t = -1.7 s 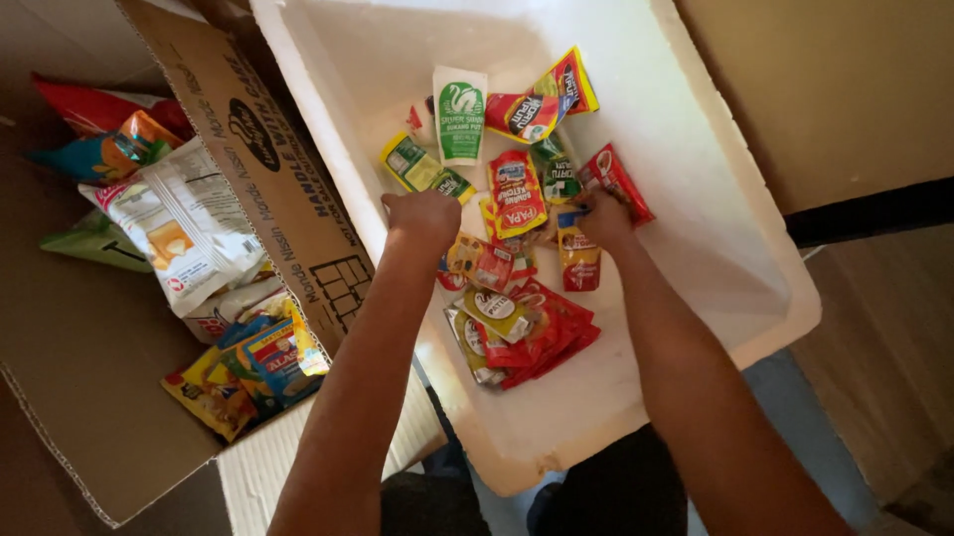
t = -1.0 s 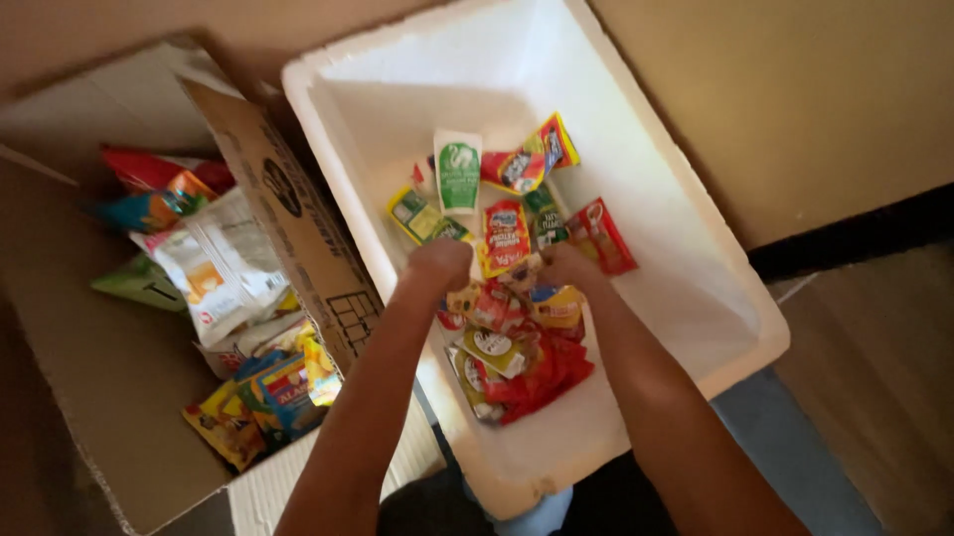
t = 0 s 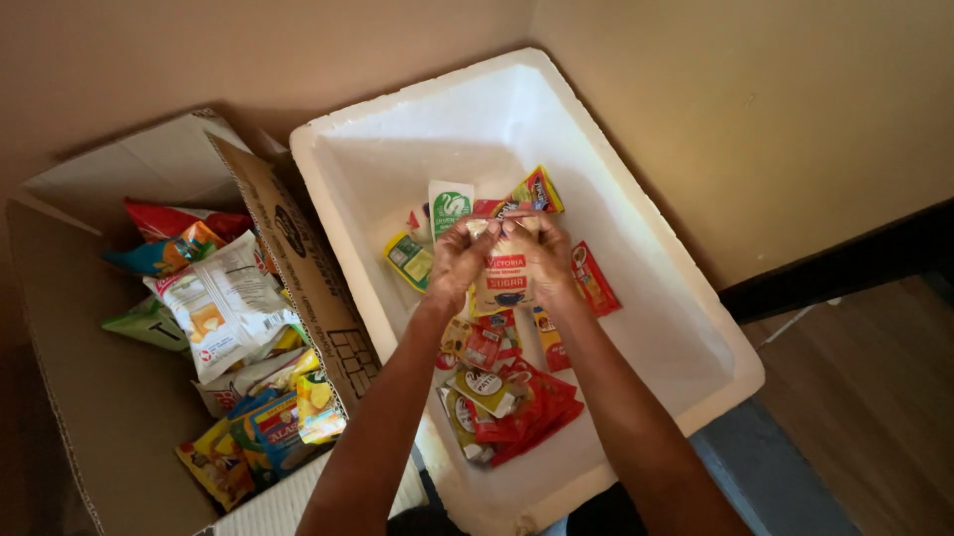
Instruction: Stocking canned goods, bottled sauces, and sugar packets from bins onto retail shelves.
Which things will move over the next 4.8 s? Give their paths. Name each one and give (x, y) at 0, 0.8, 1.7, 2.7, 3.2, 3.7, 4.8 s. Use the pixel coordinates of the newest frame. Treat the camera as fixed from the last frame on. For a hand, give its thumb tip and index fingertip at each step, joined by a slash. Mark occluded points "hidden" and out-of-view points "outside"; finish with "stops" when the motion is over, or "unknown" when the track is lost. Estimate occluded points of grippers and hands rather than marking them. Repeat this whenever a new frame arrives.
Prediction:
brown sugar packet: (504, 265) (509, 247) (475, 203) (508, 222) (497, 223) (499, 230) (508, 256)
left hand: (498, 228)/(500, 227) (513, 254)/(511, 250) (490, 239)/(474, 205) (484, 220)/(487, 208) (483, 223)/(481, 205) (467, 208)/(466, 194) (505, 236)/(507, 223)
right hand: (508, 224)/(509, 216) (543, 200)/(518, 207) (496, 247)/(493, 223) (515, 230)/(507, 213) (512, 224)/(519, 193) (511, 221)/(494, 217) (539, 205)/(525, 206)

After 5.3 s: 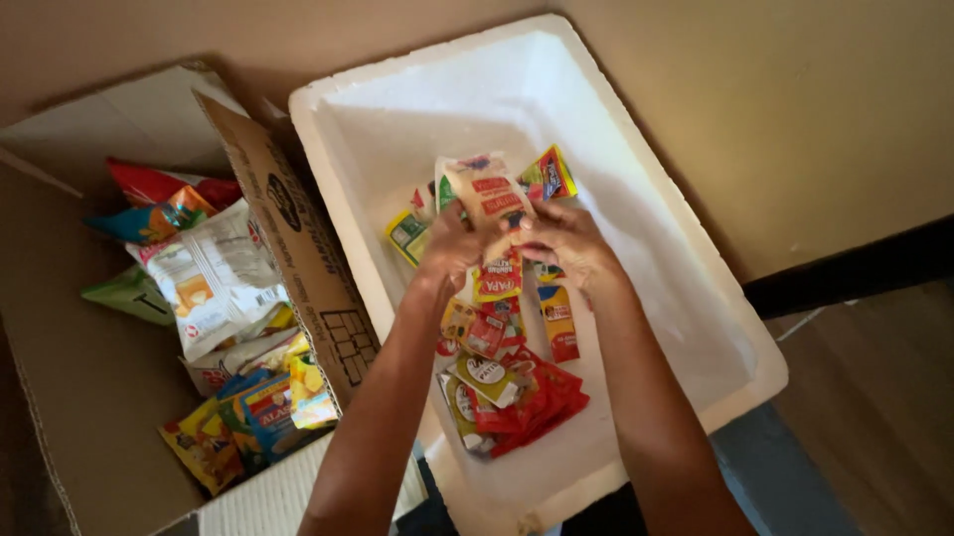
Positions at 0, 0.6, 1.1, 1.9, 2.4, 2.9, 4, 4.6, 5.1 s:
brown sugar packet: (490, 194) (543, 191) hidden hidden hidden hidden hidden hidden hidden
left hand: (508, 224)/(496, 211) (554, 243)/(498, 170) unknown
right hand: (521, 223)/(519, 208) (578, 234)/(565, 208) unknown

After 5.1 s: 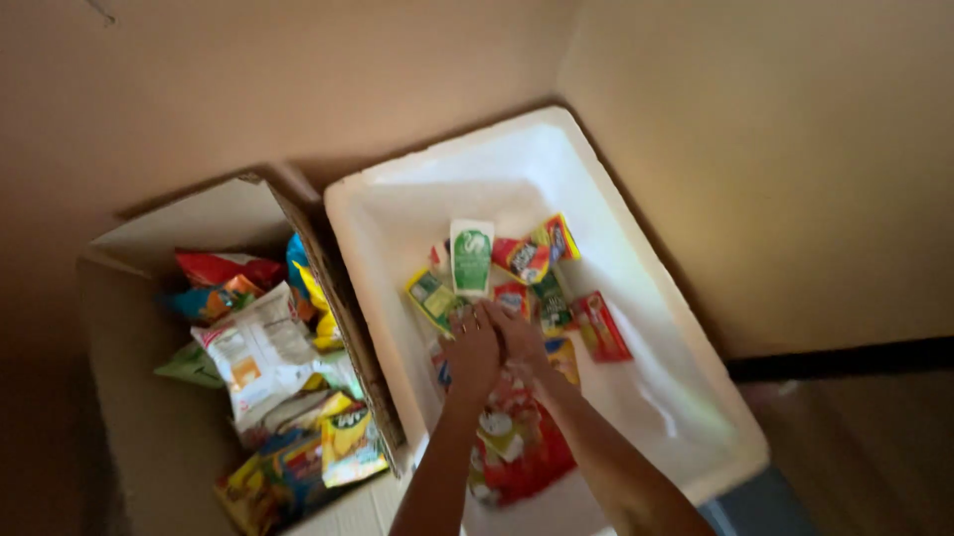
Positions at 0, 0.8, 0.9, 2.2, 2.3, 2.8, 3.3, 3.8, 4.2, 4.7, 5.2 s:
white sugar packet: (441, 255) (441, 255) (456, 235) (485, 272) (500, 278) (514, 296) (518, 300) (510, 278) (518, 288) (511, 276) (517, 293)
green and white vinegar pouch: (471, 258) (489, 236) (514, 240) hidden hidden hidden hidden hidden hidden hidden hidden
left hand: (488, 327)/(476, 299) (483, 317)/(478, 313) (488, 324)/(484, 317) (493, 263)/(483, 251) (507, 275)/(497, 257) (513, 274)/(513, 267) (503, 264)/(514, 269) (481, 257)/(486, 251) (498, 268)/(504, 264) (487, 266)/(493, 259) (511, 271)/(515, 269)
right hand: (487, 332)/(484, 292) (455, 258)/(452, 231) (466, 246)/(465, 235) (505, 273)/(512, 258) (513, 265)/(515, 248) (520, 267)/(520, 253) (534, 261)/(529, 256) (525, 277)/(528, 256) (543, 255)/(543, 255) (541, 261)/(534, 260) (530, 262)/(530, 260)

